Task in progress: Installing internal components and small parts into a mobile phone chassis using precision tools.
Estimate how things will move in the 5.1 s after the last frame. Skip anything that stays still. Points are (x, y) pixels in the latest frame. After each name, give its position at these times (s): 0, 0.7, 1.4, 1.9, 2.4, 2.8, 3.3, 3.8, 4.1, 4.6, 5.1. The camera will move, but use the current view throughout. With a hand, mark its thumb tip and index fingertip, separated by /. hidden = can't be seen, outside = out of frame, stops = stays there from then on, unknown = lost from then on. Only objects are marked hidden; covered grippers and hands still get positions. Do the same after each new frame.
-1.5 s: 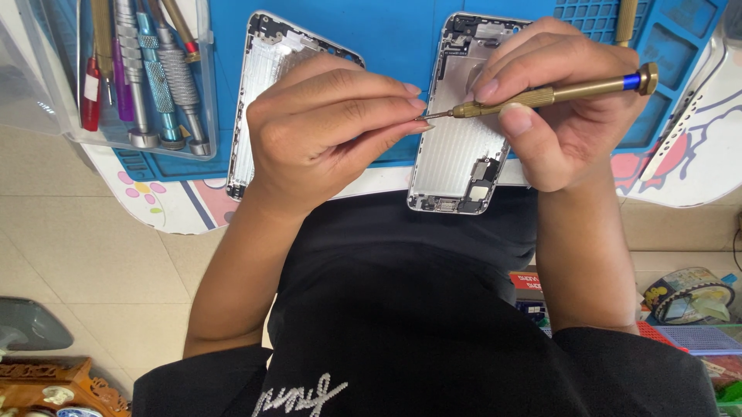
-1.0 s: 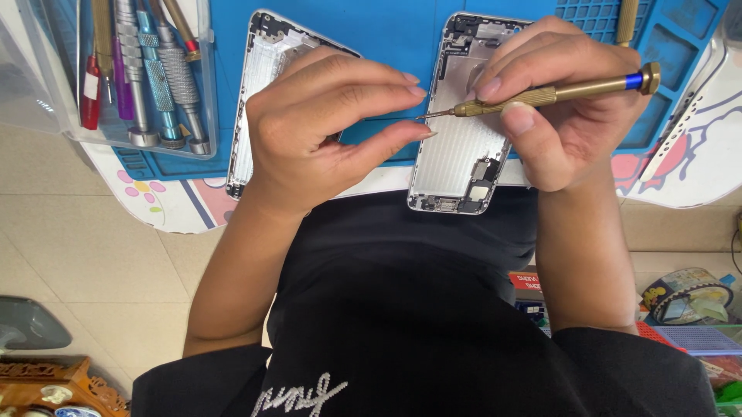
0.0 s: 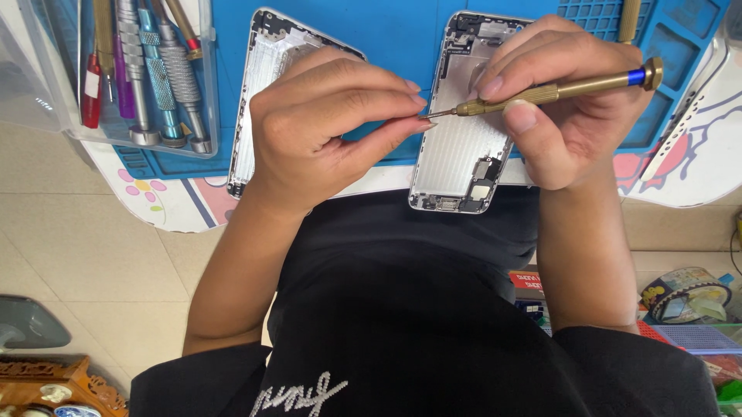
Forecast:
brass screwdriver with blue band: (547, 93) (547, 92) (545, 92) (602, 38) outside (607, 6) (586, 10) (583, 15) (581, 22) (576, 40) (561, 28)
left hand: (428, 121)/(415, 101) (427, 121)/(414, 105) (428, 125)/(415, 106) (422, 117)/(417, 103) (417, 131)/(422, 106) (403, 138)/(415, 106) (408, 129)/(412, 108) stops
right hand: (504, 101)/(500, 84) (503, 100)/(498, 86) (505, 98)/(499, 83) (566, 52)/(554, 43) (543, 23)/(561, 8) (523, 10)/(539, 9) (514, 14)/(532, 1) (508, 13)/(528, 0) (507, 18)/(527, 6) (501, 28)/(519, 18) (499, 40)/(510, 26)

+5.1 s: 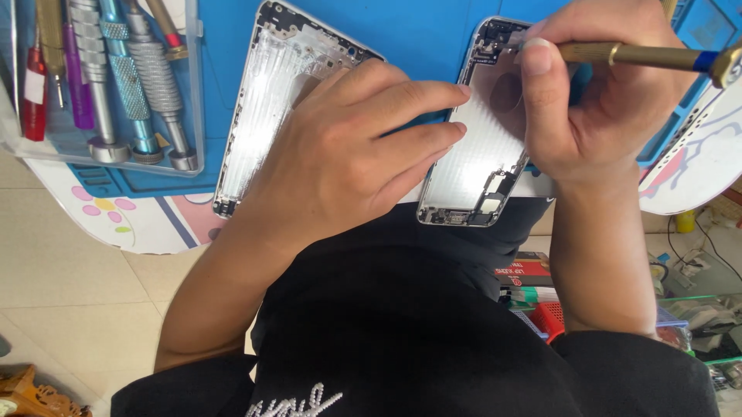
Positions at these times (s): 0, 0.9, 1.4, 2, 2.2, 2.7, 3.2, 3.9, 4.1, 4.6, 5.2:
brass screwdriver with blue band: (614, 54) (593, 83) (580, 90) (569, 113) (563, 111) (565, 105) (565, 94) (565, 113) (559, 117) outside (741, 44)
left hand: (441, 150)/(458, 132) (443, 165)/(448, 147) (441, 165)/(446, 150) (441, 168)/(442, 155) (440, 166)/(441, 153) (439, 166)/(441, 154) (438, 164)/(440, 152) (441, 165)/(442, 153) (442, 165)/(443, 153) (437, 165)/(444, 154) (439, 139)/(458, 122)
right hand: (541, 60)/(557, 47) (530, 80)/(636, 29) (545, 87)/(604, 66) (531, 80)/(560, 87) (530, 86)/(557, 87) (523, 79)/(570, 75) (528, 90)/(581, 74) (520, 87)/(574, 86) (525, 82)/(570, 89) (628, 84)/(630, 70) (599, 100)/(640, 35)

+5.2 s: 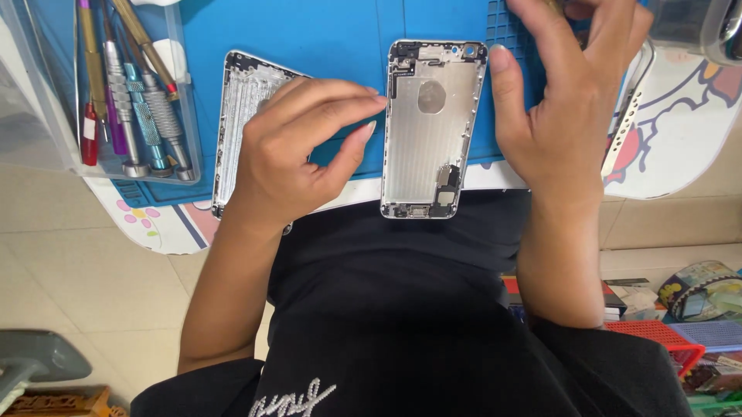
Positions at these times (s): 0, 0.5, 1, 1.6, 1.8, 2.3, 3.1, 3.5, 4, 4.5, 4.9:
brass screwdriver with blue band: (556, 7) (530, 26) outside outside stops
plain brass screwdriver: (539, 64) (539, 64) (539, 64) (539, 64) (539, 64) (539, 64) (602, 63) (576, 81) (579, 72) (607, 90) (531, 148)
silver phone chassis with black components: (431, 130) (431, 130) (431, 130) (431, 130) (431, 130) (431, 130) (431, 130) (418, 136) (410, 157) (391, 137) (426, 157)
left hand: (368, 123)/(375, 105) (352, 106)/(362, 94) (369, 115)/(381, 100) (450, 243)/(488, 221) (447, 248)/(483, 229) (425, 291)/(444, 269) (377, 242)/(390, 230) (376, 217)/(397, 216) (367, 262)/(389, 239) (346, 243)/(384, 227) (356, 250)/(384, 244)
right hand: (504, 79)/(512, 20) (521, 82)/(509, 30) (535, 59)/(539, 29) (523, 52)/(570, 24) (539, 57)/(581, 24) (576, 44)/(664, 24) (634, 70)/(633, 44) (562, 84)/(571, 64) (566, 76)/(558, 62) (601, 100)/(573, 113) (460, 169)/(491, 175)

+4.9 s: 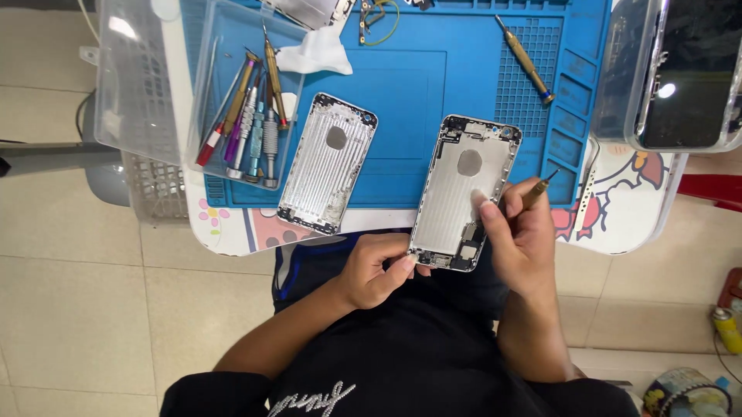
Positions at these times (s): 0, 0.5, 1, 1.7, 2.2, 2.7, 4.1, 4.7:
plain brass screwdriver: (534, 193) (492, 248) (469, 213) (425, 211) (425, 285) (413, 356) (472, 251) (483, 259)
silver phone chassis with black components: (464, 195) (426, 243) (426, 208) (427, 202) (421, 272) (409, 307) (459, 245) (476, 257)
left hand: (411, 256)/(427, 260) (372, 200)/(443, 173) (384, 160)/(442, 149) (385, 156)/(437, 149) (381, 202)/(459, 185) (367, 237)/(443, 230) (393, 166)/(480, 142) (412, 180)/(493, 164)
right hand: (487, 205)/(508, 209) (452, 264)/(473, 264) (468, 235)/(467, 235) (441, 231)/(442, 210) (449, 298)/(443, 271) (436, 346)/(428, 323) (479, 265)/(483, 246) (485, 282)/(488, 255)

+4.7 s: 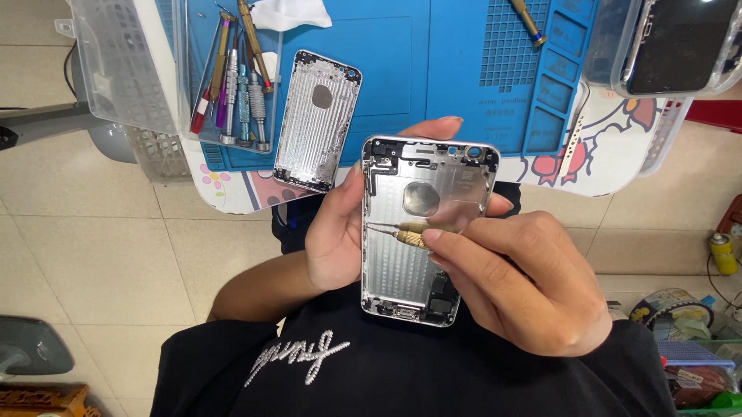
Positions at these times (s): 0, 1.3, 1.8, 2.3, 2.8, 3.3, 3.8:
plain brass screwdriver: (417, 240) (409, 224) (412, 217) (418, 220) (408, 217) (415, 220) (398, 216)
silver phone chassis with black components: (424, 232) (416, 221) (418, 214) (423, 219) (423, 217) (420, 214) (413, 215)
left hand: (356, 158)/(447, 135) (353, 152)/(439, 125) (355, 148)/(436, 123) (360, 150)/(445, 124) (356, 147)/(437, 128) (353, 151)/(437, 124) (347, 152)/(428, 124)
right hand: (435, 254)/(431, 232) (426, 242)/(423, 215) (438, 232)/(426, 218) (424, 236)/(427, 209) (432, 236)/(420, 220) (422, 238)/(412, 205) (417, 235)/(404, 209)

